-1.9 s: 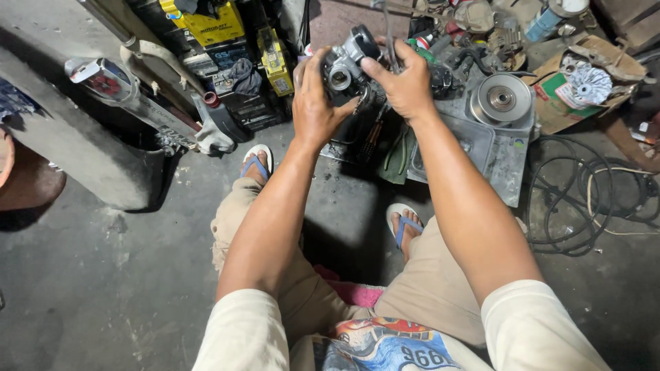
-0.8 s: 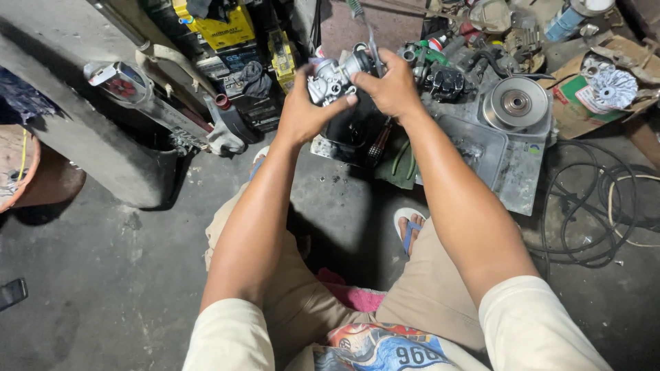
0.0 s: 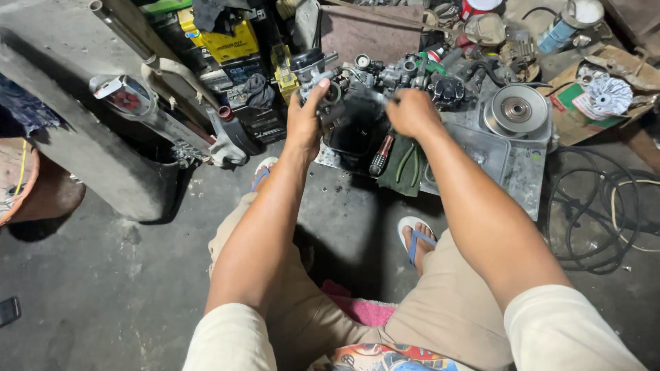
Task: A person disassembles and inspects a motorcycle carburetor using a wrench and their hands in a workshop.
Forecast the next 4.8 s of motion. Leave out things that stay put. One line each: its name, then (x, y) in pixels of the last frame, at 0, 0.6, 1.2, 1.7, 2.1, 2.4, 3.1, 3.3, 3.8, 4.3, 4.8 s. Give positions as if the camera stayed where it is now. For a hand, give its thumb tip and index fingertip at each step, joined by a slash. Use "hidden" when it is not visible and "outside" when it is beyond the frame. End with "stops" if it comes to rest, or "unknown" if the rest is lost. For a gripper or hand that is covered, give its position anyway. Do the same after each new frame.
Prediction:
gray toothbrush: (379, 96) (372, 110) (380, 99) (381, 102) stops
left hand: (330, 77)/(318, 81) (302, 73)/(311, 77) (327, 75)/(319, 80) (336, 79)/(318, 81) stops
right hand: (388, 107)/(394, 108) (398, 103)/(399, 111) (393, 107)/(403, 97) (389, 108)/(411, 111) (391, 104)/(406, 109) (390, 100)/(417, 128) (392, 102)/(404, 101) (389, 105)/(399, 130) (386, 111)/(399, 109) (387, 107)/(394, 130) (388, 109)/(395, 113)

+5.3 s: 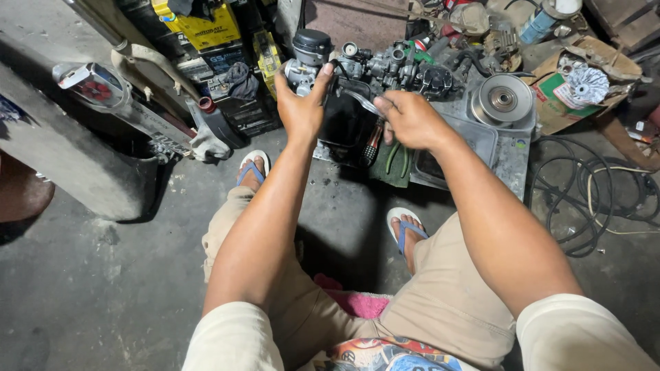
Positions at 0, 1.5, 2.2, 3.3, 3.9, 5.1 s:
right hand: (376, 103)/(387, 121) (369, 102)/(379, 119) (372, 100)/(374, 110) (366, 111)/(376, 106) (365, 108)/(372, 113) (368, 110)/(382, 105)

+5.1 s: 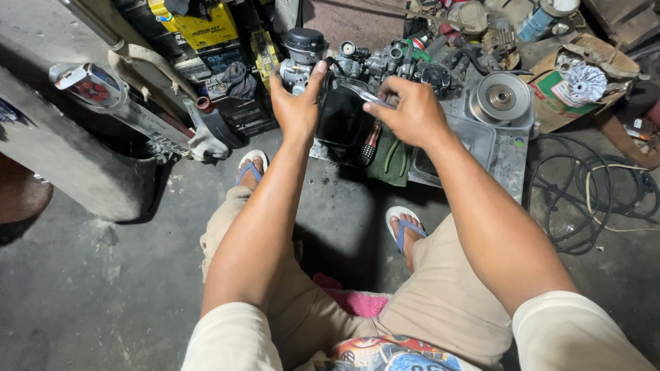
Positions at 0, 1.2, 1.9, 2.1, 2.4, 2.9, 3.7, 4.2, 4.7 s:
silver carburetor with black cap: (301, 64) (300, 63) (299, 63) (299, 64) (301, 67) (305, 64) (298, 70) (308, 72) (312, 72)
left hand: (320, 64)/(295, 64) (319, 62)/(294, 62) (319, 62)/(294, 62) (314, 60)/(299, 66) (314, 61)/(303, 71) (325, 66)/(298, 65) (291, 59)/(284, 70) (312, 57)/(289, 66) (322, 59)/(304, 58)
right hand: (367, 108)/(381, 103) (368, 102)/(386, 102) (368, 103)/(384, 103) (369, 96)/(381, 105) (366, 103)/(380, 102) (365, 109)/(378, 109) (368, 105)/(380, 101) (379, 112)/(383, 105) (385, 112)/(388, 105)

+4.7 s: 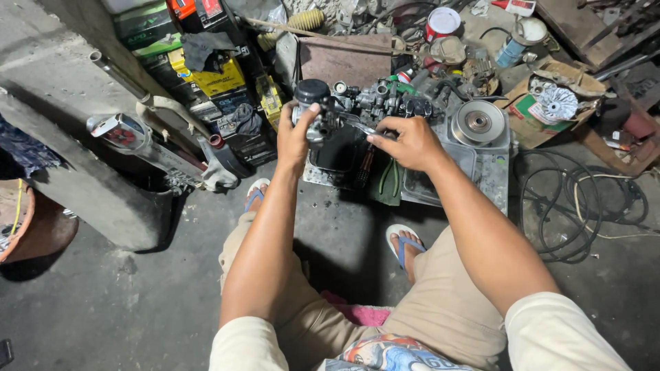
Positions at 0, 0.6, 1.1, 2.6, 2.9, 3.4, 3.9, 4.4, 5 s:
silver carburetor with black cap: (311, 111) (312, 108) (311, 108) (304, 105) (310, 105) (310, 113) (310, 100) (315, 100) (312, 95)
gray toothbrush: (366, 129) (365, 126) (366, 123) (361, 126) (366, 126) (362, 123) (366, 120) (368, 116) (382, 82)
left hand: (318, 102)/(305, 99) (318, 111)/(307, 115) (325, 112)/(305, 106) (322, 107)/(295, 113) (332, 115)/(298, 112) (321, 104)/(304, 118) (320, 105)/(304, 104) (328, 117)/(304, 101) (331, 118)/(295, 96)
right hand: (375, 140)/(377, 135) (373, 138)/(375, 132) (374, 134)/(376, 129) (364, 138)/(371, 134) (375, 128)/(377, 132) (371, 136)/(372, 132) (372, 127)/(371, 129) (373, 123)/(376, 122) (393, 101)/(393, 99)

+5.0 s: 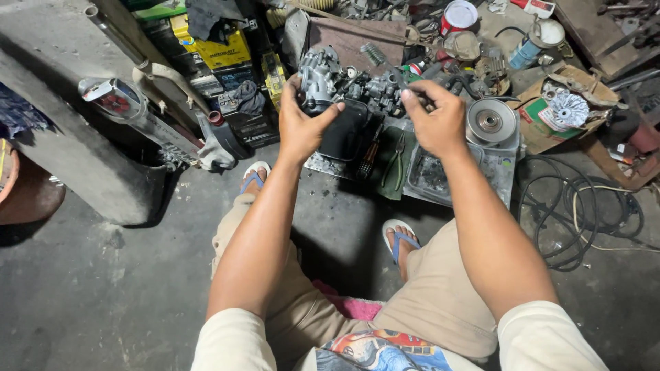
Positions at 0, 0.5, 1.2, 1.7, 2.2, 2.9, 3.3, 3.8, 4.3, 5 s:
silver carburetor with black cap: (322, 78) (330, 84) (325, 81) (328, 84) (331, 86) (333, 89) (332, 91) (336, 89) (355, 90) (350, 110)
gray toothbrush: (397, 72) (390, 75) (370, 101) (367, 105) (372, 95) (363, 80) (355, 81) (366, 71) (394, 63) (371, 73)
left hand: (340, 106)/(304, 78) (349, 115)/(314, 82) (346, 111)/(302, 73) (349, 115)/(314, 80) (349, 106)/(314, 83) (352, 104)/(315, 93) (357, 107)/(315, 97) (362, 107)/(322, 96) (325, 90)/(310, 80) (326, 80)/(345, 101)
right hand: (406, 94)/(406, 91) (392, 94)/(393, 96) (375, 110)/(383, 102) (377, 117)/(385, 113) (381, 106)/(385, 104) (349, 98)/(355, 109) (342, 103)/(355, 114) (342, 109)/(365, 113) (376, 92)/(384, 104) (371, 115)/(391, 112)

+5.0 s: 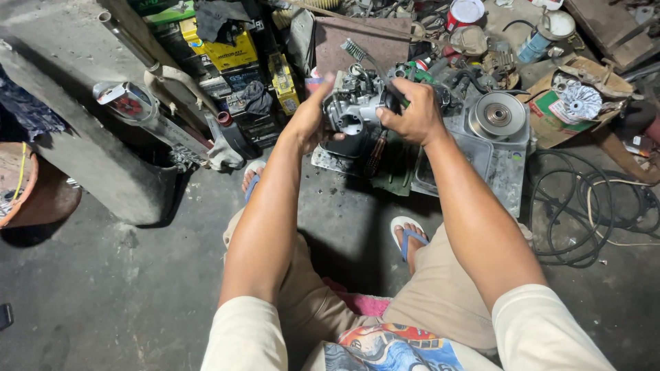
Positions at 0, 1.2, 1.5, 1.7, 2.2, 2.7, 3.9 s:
silver carburetor with black cap: (357, 105) (331, 72) (336, 75) (334, 73) (314, 67) (313, 69) (317, 74)
gray toothbrush: (377, 68) (369, 123) (370, 140) (373, 127) (374, 96) (363, 88) (364, 97)
left hand: (332, 76)/(352, 97) (318, 69)/(328, 74) (317, 72)/(336, 72) (314, 72)/(329, 68) (300, 72)/(303, 75) (297, 70)/(301, 70) (301, 69)/(310, 81)
right hand: (378, 110)/(398, 106) (379, 132)/(386, 123) (380, 148)/(385, 145) (381, 132)/(380, 125) (382, 106)/(378, 93) (383, 107)/(379, 92) (375, 111)/(371, 100)

